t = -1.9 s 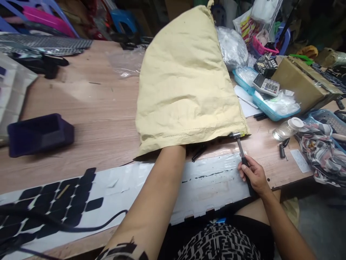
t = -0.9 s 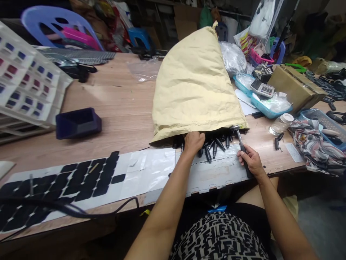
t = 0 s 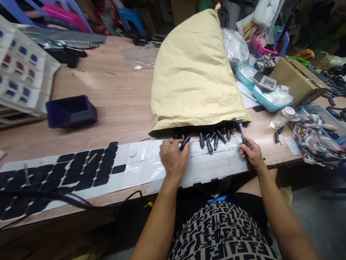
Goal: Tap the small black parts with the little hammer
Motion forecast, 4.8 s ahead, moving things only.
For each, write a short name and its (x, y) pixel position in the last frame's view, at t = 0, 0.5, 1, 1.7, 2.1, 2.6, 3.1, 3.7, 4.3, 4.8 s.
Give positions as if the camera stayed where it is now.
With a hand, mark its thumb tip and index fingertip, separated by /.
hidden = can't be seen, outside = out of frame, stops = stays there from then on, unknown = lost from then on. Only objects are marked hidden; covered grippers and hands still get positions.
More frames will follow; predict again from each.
small hammer with yellow tip: (244, 140) (246, 141) (237, 169) (235, 171) (231, 171) (250, 145) (248, 145) (247, 145) (246, 146) (250, 160)
small black tapered part: (184, 142) (218, 155) (217, 157) (217, 156) (216, 157) (226, 202) hidden hidden hidden hidden
small black tapered part: hidden hidden hidden hidden hidden hidden hidden (209, 143) (215, 149) (221, 151)
left hand: (189, 143)/(187, 141) (220, 159)/(219, 152) (219, 158)/(219, 155) (219, 158)/(220, 154) (218, 158)/(220, 155) (220, 198)/(225, 195) (213, 191)/(213, 188) (204, 143)/(209, 142) (214, 152)/(216, 148) (219, 153)/(222, 150)
right hand: (241, 144)/(240, 138) (243, 150)/(243, 141) (239, 183)/(237, 169) (239, 184)/(235, 170) (236, 186)/(232, 172) (249, 149)/(248, 143) (246, 150)/(246, 143) (245, 151)/(245, 144) (245, 151)/(245, 144) (251, 169)/(248, 159)

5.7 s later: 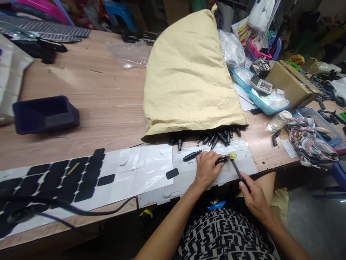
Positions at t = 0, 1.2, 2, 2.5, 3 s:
small hammer with yellow tip: (238, 173) (253, 151) (253, 150) (241, 170) (233, 173)
small black tapered part: (192, 155) (192, 155) (218, 161) (219, 160) (216, 159)
left hand: (222, 162)/(223, 157) (214, 193)/(211, 204) (215, 162)/(214, 159) (220, 161)/(219, 158) (221, 161)/(220, 157)
right hand: (242, 183)/(238, 170) (252, 153)/(249, 150) (252, 154)/(248, 150) (243, 179)/(241, 170) (236, 183)/(233, 172)

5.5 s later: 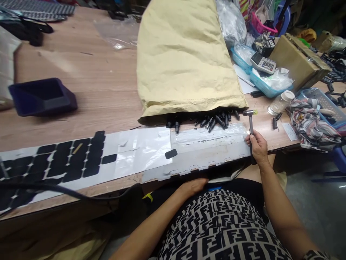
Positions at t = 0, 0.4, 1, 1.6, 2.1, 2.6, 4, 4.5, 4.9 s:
small hammer with yellow tip: (251, 132) (251, 132) (252, 132) (251, 132) (234, 146) (231, 149) (249, 133) stops
small black tapered part: (177, 126) (177, 126) (177, 126) (206, 138) (214, 139) (214, 139) hidden hidden hidden
small black tapered part: (212, 125) (212, 125) (212, 125) (212, 125) (212, 125) (212, 125) (212, 125) (213, 124) (214, 140)
right hand: (250, 135)/(248, 131) (251, 135)/(248, 131) (250, 134)/(248, 131) (250, 135)/(248, 131) (238, 156)/(235, 145) (233, 159)/(230, 149) (247, 136)/(246, 131) stops

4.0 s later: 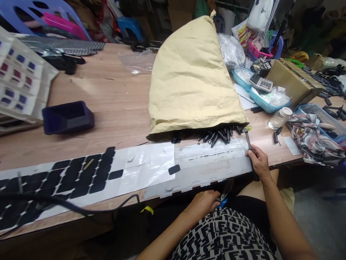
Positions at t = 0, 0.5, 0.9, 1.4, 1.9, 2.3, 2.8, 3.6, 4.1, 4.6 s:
small hammer with yellow tip: (250, 148) (250, 148) (251, 148) (235, 161) (228, 167) (255, 150) (252, 147) (253, 149) (253, 149) (235, 166)
small black tapered part: (214, 140) (215, 139) (216, 155) (215, 153) (213, 154) (223, 165) hidden hidden hidden hidden
small black tapered part: (222, 136) (222, 136) (222, 136) (222, 136) (222, 136) (222, 136) (222, 136) (224, 143) (221, 156) (216, 155)
left hand: (218, 203)/(221, 197) (217, 142)/(215, 142) (214, 157)/(214, 155) (216, 156)/(216, 152) (216, 156)/(216, 153) (222, 171)/(223, 167) unknown
right hand: (248, 151)/(247, 145) (249, 151)/(247, 145) (250, 151)/(248, 146) (237, 172)/(234, 161) (232, 175)/(228, 164) (253, 150)/(250, 148) (251, 150)/(249, 146) (252, 151)/(249, 146) (252, 152)/(250, 147) (238, 177)/(234, 166)

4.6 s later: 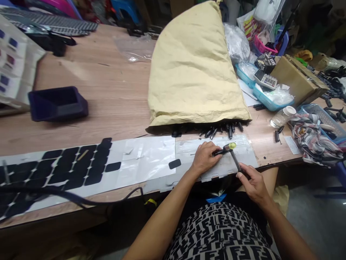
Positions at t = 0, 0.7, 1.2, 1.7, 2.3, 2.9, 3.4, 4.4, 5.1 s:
small hammer with yellow tip: (237, 163) (245, 156) (252, 149) (252, 150) (252, 150) (251, 151) (239, 157) (238, 155) (246, 149)
small black tapered part: (220, 152) (222, 152) (214, 191) hidden hidden hidden hidden hidden hidden
left hand: (220, 155)/(222, 151) (220, 155)/(222, 151) (214, 193)/(214, 194) (232, 163)/(230, 163) (222, 148)/(222, 145) (225, 146)/(224, 145) (225, 147)/(225, 145) (225, 147)/(225, 145) (223, 152)/(223, 148)
right hand: (239, 174)/(236, 163) (245, 163)/(243, 154) (251, 152)/(249, 147) (252, 153)/(249, 147) (251, 154)/(250, 147) (251, 155)/(250, 148) (242, 163)/(239, 154) (242, 163)/(238, 155) (246, 153)/(244, 147)

